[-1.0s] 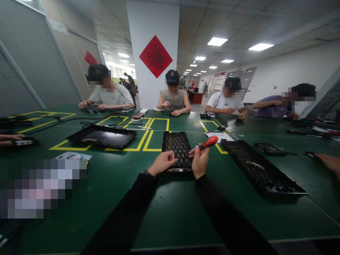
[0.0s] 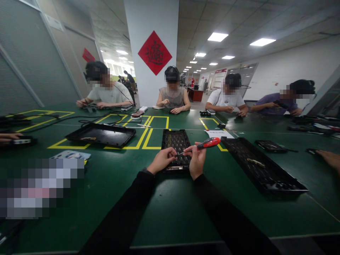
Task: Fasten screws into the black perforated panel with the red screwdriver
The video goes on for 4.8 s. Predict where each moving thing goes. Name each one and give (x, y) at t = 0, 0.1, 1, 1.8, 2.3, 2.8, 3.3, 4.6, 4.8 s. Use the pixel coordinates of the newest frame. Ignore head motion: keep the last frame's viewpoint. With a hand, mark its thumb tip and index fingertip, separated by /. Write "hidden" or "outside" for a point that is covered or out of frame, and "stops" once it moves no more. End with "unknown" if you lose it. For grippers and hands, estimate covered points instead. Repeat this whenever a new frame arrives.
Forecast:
red and black screwdriver: (202, 146) (202, 146) (200, 147) (200, 144) (197, 144) (196, 144) (197, 145) (186, 141) (186, 141)
right hand: (196, 147)/(197, 144) (195, 147)/(196, 144) (191, 149)/(192, 145) (193, 148)/(194, 146) (191, 148)/(191, 146) (189, 149)/(190, 146) (189, 149)/(190, 146) (185, 149)/(183, 149) (185, 148)/(181, 149)

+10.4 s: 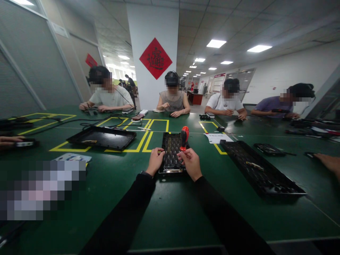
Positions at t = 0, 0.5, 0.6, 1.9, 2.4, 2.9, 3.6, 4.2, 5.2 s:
red and black screwdriver: (183, 145) (184, 144) (184, 144) (179, 142) (183, 143) (189, 142) (190, 143) (191, 143) (185, 144)
right hand: (182, 153)/(183, 155) (183, 152)/(181, 150) (183, 153)/(182, 148) (176, 137)/(177, 136) (182, 141)/(183, 139) (186, 143)/(188, 139) (186, 148)/(189, 139) (186, 148)/(188, 142) (183, 151)/(187, 142)

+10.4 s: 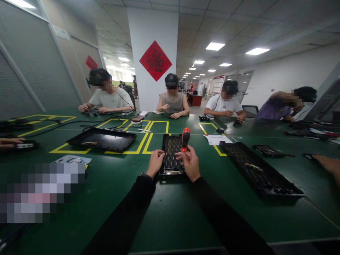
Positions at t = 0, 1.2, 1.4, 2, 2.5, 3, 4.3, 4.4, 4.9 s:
left hand: (163, 154)/(164, 153) (184, 164)/(183, 162) (184, 164)/(183, 162) (185, 167)/(186, 165) (184, 168)/(182, 166) (184, 166)/(186, 165) (183, 166)/(183, 166) stops
right hand: (183, 153)/(185, 146) (180, 134)/(187, 137) (181, 136)/(187, 136) (179, 135)/(185, 134) (176, 136)/(182, 134) (184, 139)/(185, 135) (186, 155)/(181, 153) stops

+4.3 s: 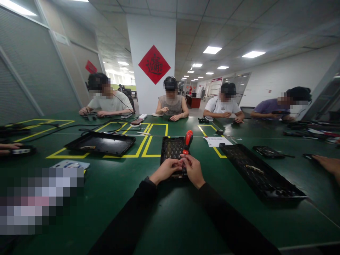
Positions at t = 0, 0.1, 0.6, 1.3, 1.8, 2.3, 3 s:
red and black screwdriver: (186, 148) (185, 148) (186, 149) (186, 149) (186, 149) (185, 150) (194, 148)
right hand: (185, 158)/(180, 156) (185, 159)/(180, 157) (183, 159)/(181, 155) (184, 159)/(181, 155) (184, 159)/(182, 157) (184, 159)/(181, 157) (189, 157)/(187, 153)

